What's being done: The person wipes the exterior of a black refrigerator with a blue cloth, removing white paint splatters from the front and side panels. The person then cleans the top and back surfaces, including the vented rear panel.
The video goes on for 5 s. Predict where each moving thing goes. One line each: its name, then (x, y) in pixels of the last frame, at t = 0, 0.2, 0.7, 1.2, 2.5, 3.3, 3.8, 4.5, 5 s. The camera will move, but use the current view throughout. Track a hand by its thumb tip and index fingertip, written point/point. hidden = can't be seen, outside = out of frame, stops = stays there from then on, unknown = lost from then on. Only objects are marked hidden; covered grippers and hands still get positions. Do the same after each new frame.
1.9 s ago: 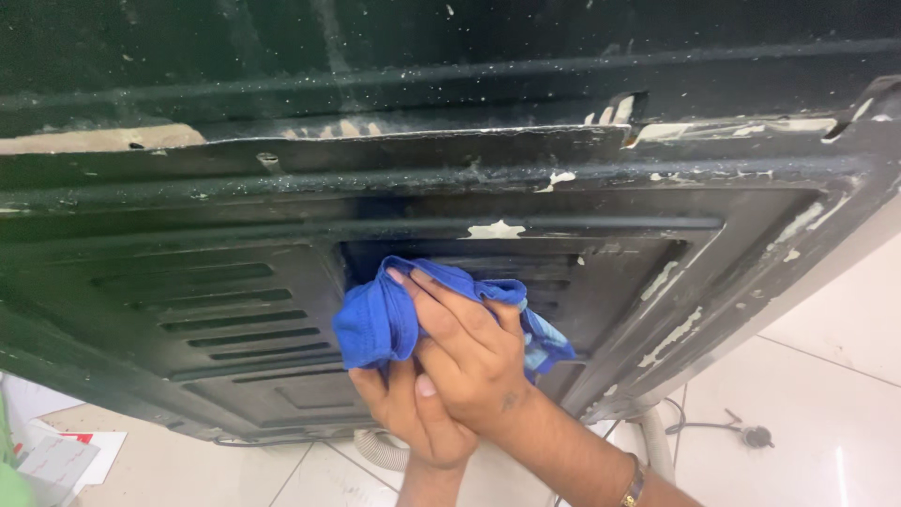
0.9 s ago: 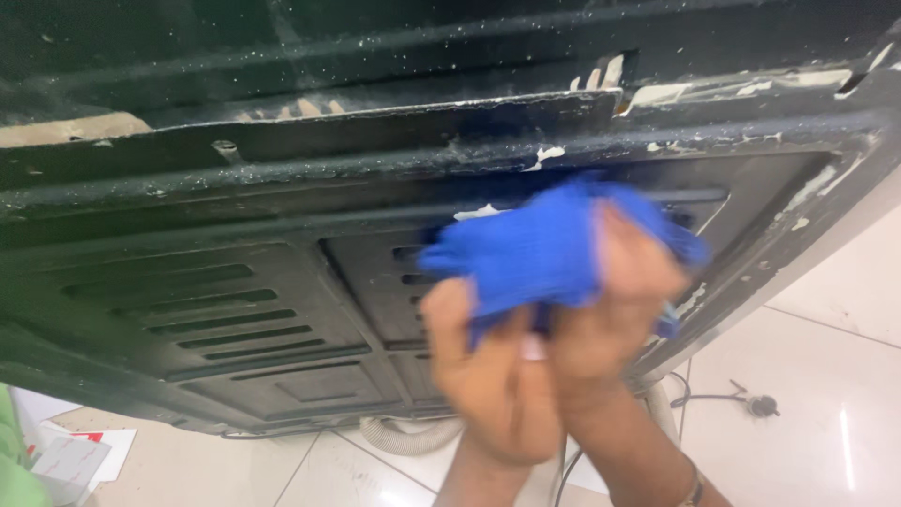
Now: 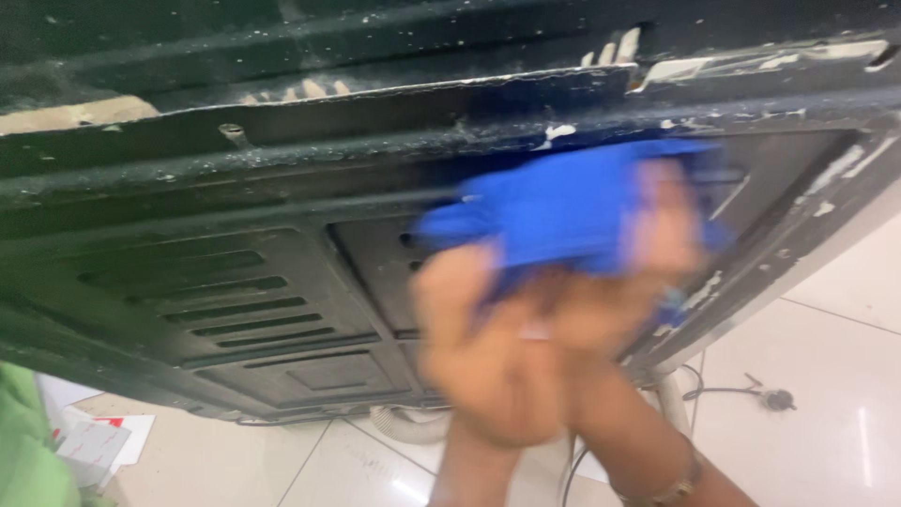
blue cloth: (566, 214) (434, 252) (656, 284) (661, 275) (516, 357) (479, 358) (547, 365) (390, 372) (398, 396)
left hand: (548, 316)/(541, 245) (421, 341)/(402, 268) (625, 360)/(631, 314) (632, 349)/(639, 296) (505, 379)/(501, 363) (473, 380)/(441, 356) (545, 386)/(526, 356) (396, 395)/(357, 372) (399, 417)/(368, 389)
right hand: (513, 260)/(532, 237) (419, 286)/(423, 264) (595, 286)/(651, 259) (609, 284)/(656, 257) (494, 354)/(509, 344) (456, 378)/(447, 367) (530, 387)/(536, 379) (374, 394)/(380, 390) (383, 424)/(381, 410)

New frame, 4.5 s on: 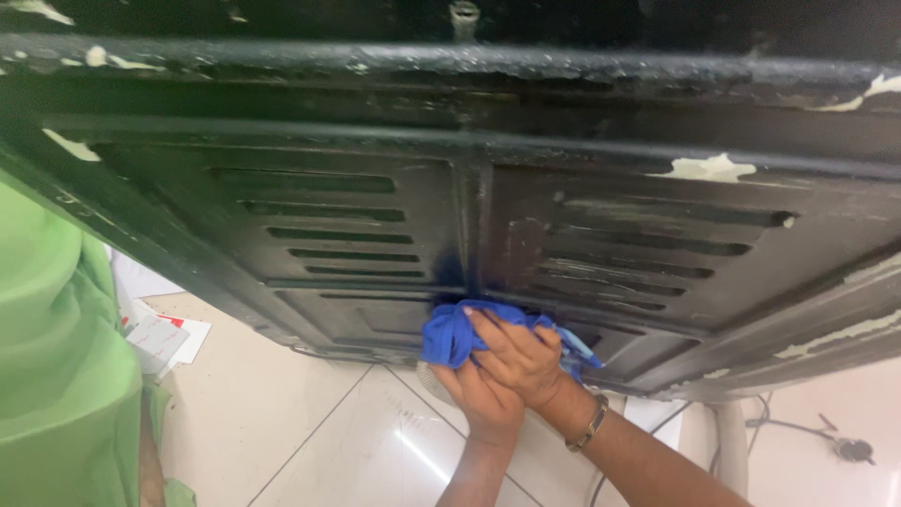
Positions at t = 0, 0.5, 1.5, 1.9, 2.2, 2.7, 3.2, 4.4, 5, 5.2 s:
blue cloth: (490, 332) (489, 358) (272, 333) (331, 359) (384, 366) (292, 335) (365, 357) (191, 240) (233, 294) (142, 243)
left hand: (494, 356)/(458, 324) (486, 379)/(459, 344) (254, 356)/(235, 323) (322, 380)/(297, 357) (379, 385)/(352, 363) (285, 351)/(255, 339) (358, 378)/(329, 356) (219, 285)/(179, 254) (241, 325)/(232, 303) (152, 296)/(144, 257)
right hand: (470, 351)/(477, 347) (470, 382)/(470, 368) (265, 354)/(247, 337) (321, 390)/(301, 372) (371, 397)/(352, 379) (265, 350)/(250, 340) (342, 381)/(322, 370) (147, 266)/(125, 237) (197, 320)/(174, 297) (109, 277)/(90, 248)

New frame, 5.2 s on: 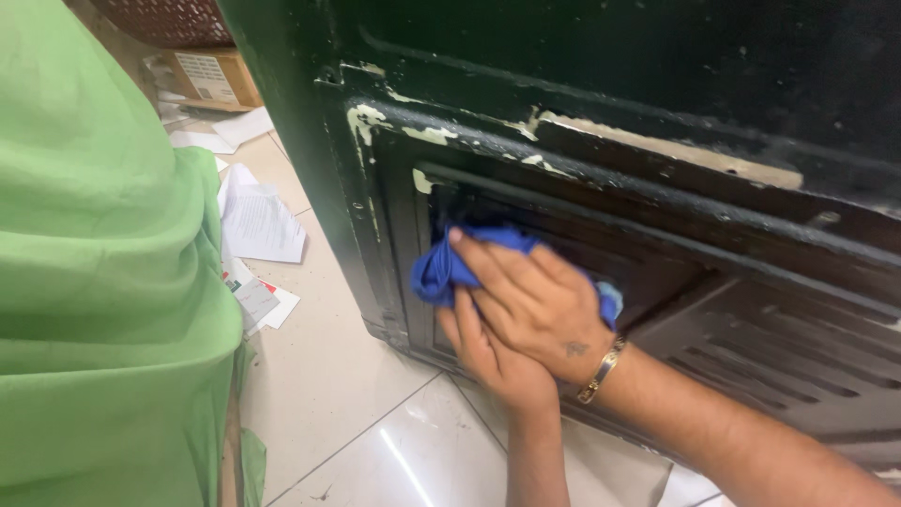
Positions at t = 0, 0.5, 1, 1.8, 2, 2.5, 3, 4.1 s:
blue cloth: (496, 265) (488, 300) (536, 241) (654, 262) (633, 291) (641, 307) (686, 339) (708, 374)
left hand: (487, 306)/(467, 268) (482, 291)/(466, 278) (532, 288)/(515, 236) (633, 313)/(615, 257) (644, 284)/(614, 263) (629, 340)/(614, 297) (669, 368)/(670, 320) (705, 398)/(699, 352)
right hand: (484, 290)/(476, 265) (471, 318)/(453, 285) (534, 279)/(533, 256) (641, 297)/(650, 273) (615, 309)/(619, 294) (637, 339)/(648, 323) (668, 359)/(675, 337) (687, 398)/(697, 379)

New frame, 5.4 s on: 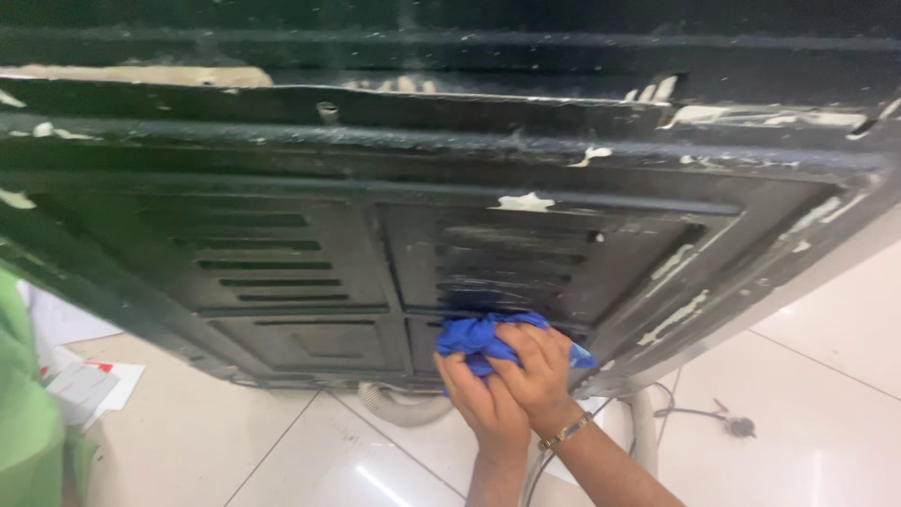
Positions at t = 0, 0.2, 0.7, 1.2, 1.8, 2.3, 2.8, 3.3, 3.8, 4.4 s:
blue cloth: (501, 341) (578, 341) (555, 216) (427, 304) (630, 182) (431, 211) (431, 204) outside (40, 304) (215, 375)
left hand: (490, 365)/(481, 336) (586, 358)/(576, 326) (513, 273)/(510, 228) (405, 354)/(360, 334) (637, 231)/(630, 168) (413, 254)/(378, 209) (426, 245)/(411, 179) outside (39, 322)/(24, 317) (193, 385)/(187, 377)
right hand: (490, 365)/(490, 349) (586, 343)/(584, 331) (563, 245)/(610, 203) (403, 330)/(410, 330) (630, 214)/(679, 186) (411, 256)/(417, 230) (412, 223)/(426, 206) outside outside (187, 391)/(156, 381)

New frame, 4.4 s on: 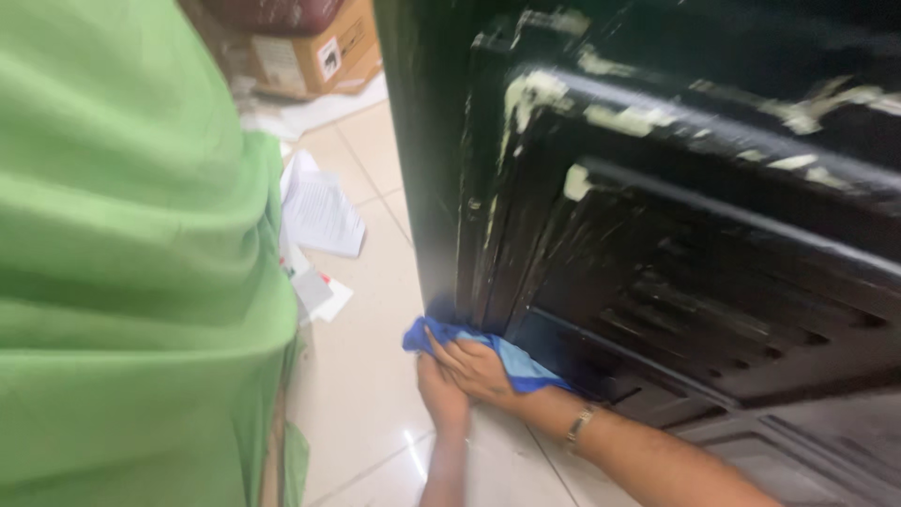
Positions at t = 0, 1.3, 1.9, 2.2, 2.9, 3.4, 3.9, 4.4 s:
blue cloth: (479, 352) (605, 442) outside outside outside hidden hidden hidden
left hand: (449, 348)/(441, 335) (582, 456)/(567, 435) outside/(729, 502) outside outside unknown
right hand: (464, 361)/(442, 338) (590, 472)/(579, 454) outside outside outside unknown

